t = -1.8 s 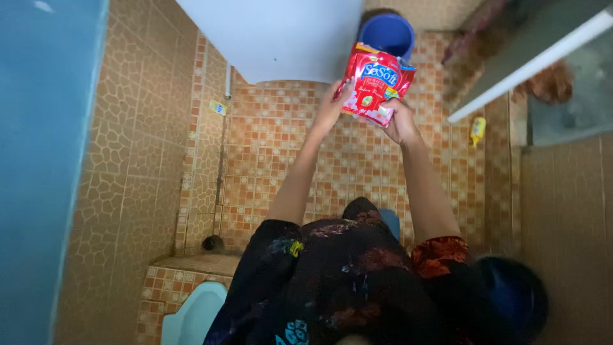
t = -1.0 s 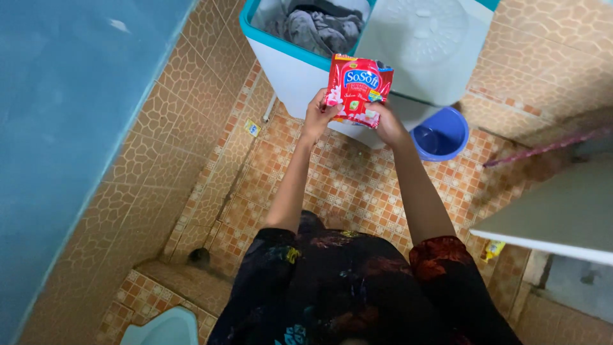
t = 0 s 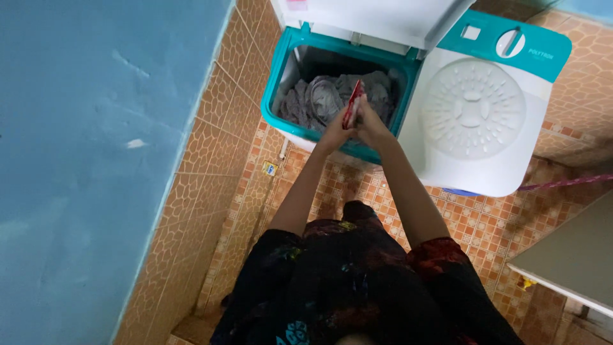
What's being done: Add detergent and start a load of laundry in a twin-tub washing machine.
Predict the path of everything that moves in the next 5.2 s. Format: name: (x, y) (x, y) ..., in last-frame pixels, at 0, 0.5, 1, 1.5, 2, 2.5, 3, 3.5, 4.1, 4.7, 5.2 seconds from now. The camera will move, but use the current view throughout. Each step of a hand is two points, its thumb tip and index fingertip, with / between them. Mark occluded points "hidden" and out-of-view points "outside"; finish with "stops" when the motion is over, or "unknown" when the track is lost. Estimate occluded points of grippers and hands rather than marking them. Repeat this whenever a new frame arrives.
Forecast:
red SoSoft detergent pouch: (353, 105) (355, 106) (361, 114) (365, 117) (372, 125) (375, 129) (372, 122) (368, 118) (374, 124) (364, 124) (367, 124)
left hand: (359, 131)/(357, 103) (351, 120)/(354, 116) (368, 123)/(368, 119) (361, 129)/(360, 133) (368, 137)/(368, 140) (371, 148)/(369, 151) (380, 143)/(373, 146) (366, 128)/(369, 141) (365, 144)/(364, 145) (360, 144)/(359, 146) (364, 149)/(361, 149)
right hand: (365, 94)/(345, 103) (353, 117)/(346, 118) (358, 117)/(353, 118) (360, 111)/(357, 111) (370, 114)/(366, 113) (379, 114)/(375, 111) (376, 112)/(367, 115) (363, 128)/(359, 134) (362, 123)/(362, 124) (359, 114)/(359, 116) (361, 114)/(360, 113)

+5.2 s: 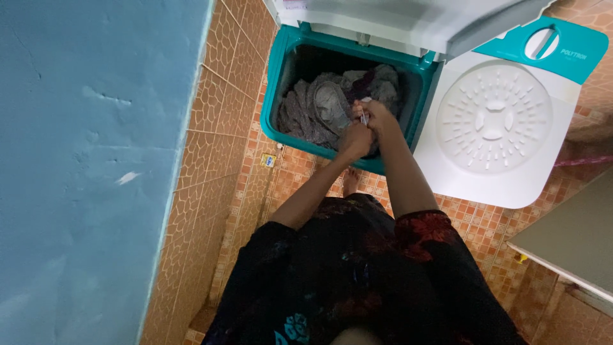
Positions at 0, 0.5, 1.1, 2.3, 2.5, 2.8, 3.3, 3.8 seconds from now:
red SoSoft detergent pouch: (365, 113) (366, 112) (369, 108) (385, 141) (385, 141) (385, 141) (385, 141) hidden
white wash tub lid: (395, 20) (395, 20) (395, 20) (425, 46) (422, 49) (423, 57) (376, 104) (318, 141)
left hand: (366, 140)/(362, 140) (372, 132)/(366, 131) (378, 134)/(361, 123) (420, 36)/(427, 5) (425, 34)/(425, 11) (424, 39)/(416, 17) (369, 103)/(366, 95) (317, 158)/(316, 155)
right hand: (357, 101)/(356, 102) (363, 91)/(369, 100) (368, 81)/(364, 93) (465, 47)/(488, 29) (462, 41)/(486, 25) (468, 53)/(480, 38) (417, 115)/(411, 105) (355, 169)/(350, 167)

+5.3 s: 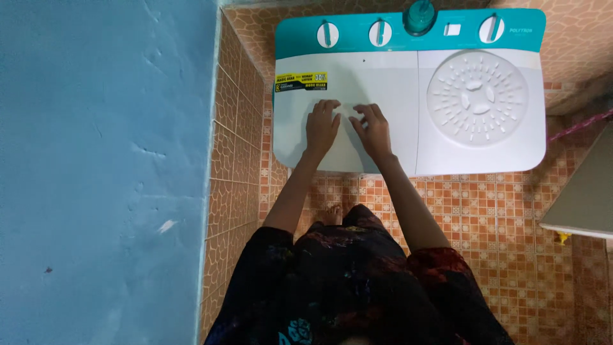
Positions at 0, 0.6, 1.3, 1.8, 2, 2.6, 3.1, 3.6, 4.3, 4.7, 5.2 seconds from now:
white and teal timer knob: (328, 35) (331, 75) (332, 79) (333, 82) (334, 82) (334, 72) (329, 68) (319, 76) (338, 77) (365, 67) (365, 67)
left hand: (340, 116)/(338, 104) (337, 95)/(326, 82) (339, 89)/(331, 73) (334, 87)/(339, 75) (333, 81)/(335, 72) (336, 87)/(334, 69) (330, 83)/(332, 70) (327, 89)/(336, 73) (344, 86)/(345, 68) (353, 108)/(349, 82) (363, 138)/(363, 108)
right hand: (352, 119)/(356, 108) (341, 92)/(337, 75) (341, 83)/(327, 64) (339, 87)/(342, 75) (340, 88)/(348, 76) (343, 70)/(363, 70) (336, 78)/(335, 59) (338, 84)/(337, 73) (354, 85)/(364, 75) (364, 102)/(377, 90) (379, 129)/(388, 121)

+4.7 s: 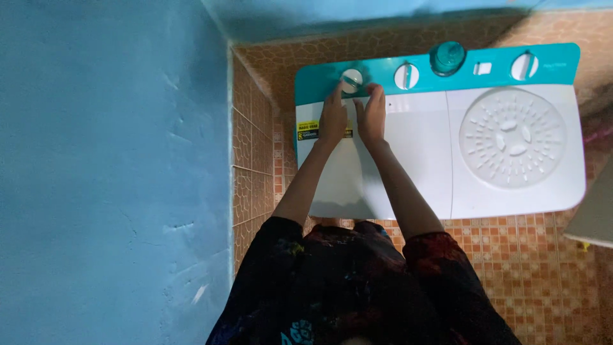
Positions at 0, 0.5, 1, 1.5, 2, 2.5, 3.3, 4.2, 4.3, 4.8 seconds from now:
white wash tub lid: (374, 157) (374, 157) (374, 157) (368, 114) (372, 117) (402, 109) (415, 67) (461, 35) stops
left hand: (346, 106)/(339, 80) (359, 137)/(356, 106) (359, 168)/(359, 125) (337, 157)/(358, 129) (340, 156)/(359, 124) (362, 108)/(370, 95) (356, 82)/(374, 58) (369, 158)/(360, 139) (379, 165)/(375, 140) (370, 161)/(370, 160)
right hand: (357, 100)/(369, 86) (374, 126)/(383, 116) (364, 152)/(376, 136) (362, 177)/(368, 139) (374, 174)/(387, 144) (403, 125)/(437, 112) (467, 76)/(497, 63) (378, 177)/(397, 164) (370, 171)/(384, 159) (360, 177)/(361, 179)

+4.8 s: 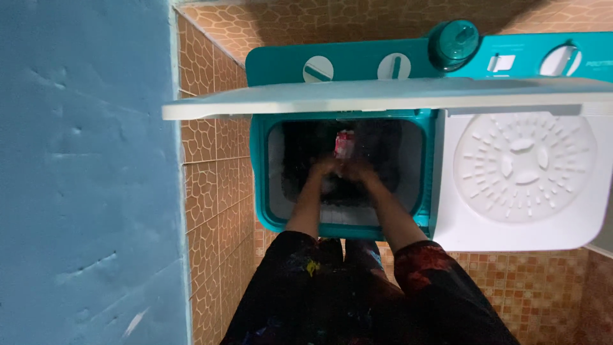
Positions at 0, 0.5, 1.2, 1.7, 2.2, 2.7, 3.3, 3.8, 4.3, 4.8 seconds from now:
red SoSoft detergent pouch: (343, 149) (342, 158) (355, 146) (355, 148) (362, 154) (355, 151) (355, 155) (348, 149) stops
left hand: (352, 158)/(352, 154) (345, 159)/(344, 154) (345, 150)/(345, 138) (357, 156)/(357, 159) (357, 166)/(362, 161) (353, 159)/(353, 158) (350, 161)/(355, 166) (351, 156)/(354, 161) stops
right hand: (345, 170)/(347, 171) (371, 174)/(369, 173) (361, 152)/(367, 146) (359, 146)/(351, 150) (346, 160)/(341, 159) (345, 140)/(344, 140) (357, 132)/(357, 139) (345, 152)/(343, 159) (349, 135)/(346, 139) (351, 117)/(350, 122)

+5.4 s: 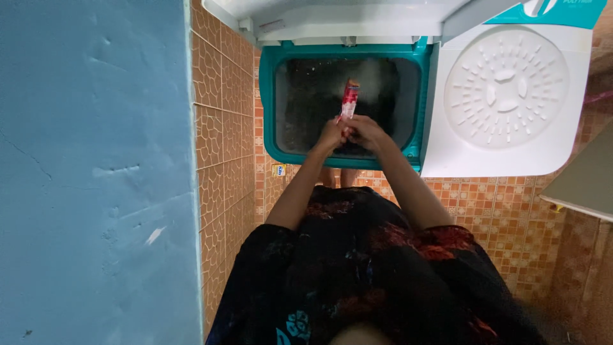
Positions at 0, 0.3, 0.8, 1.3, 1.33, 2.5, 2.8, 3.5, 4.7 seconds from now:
red SoSoft detergent pouch: (349, 105) (359, 105) (361, 110) (347, 104) (344, 103) (342, 98) (355, 93) (357, 101) (357, 104)
left hand: (346, 118)/(351, 122) (357, 119)/(359, 130) (359, 119)/(359, 129) (350, 117)/(354, 123) (349, 116)/(354, 122) (351, 112)/(347, 121) (349, 111)/(344, 107) (346, 115)/(347, 126) (351, 119)/(351, 128)
right hand: (344, 118)/(341, 121) (352, 98)/(350, 102) (360, 84)/(361, 91) (376, 87)/(368, 100) (370, 93)/(363, 104) (354, 84)/(351, 97) (347, 105)/(346, 104) (356, 86)/(357, 86) (348, 100)/(349, 99)

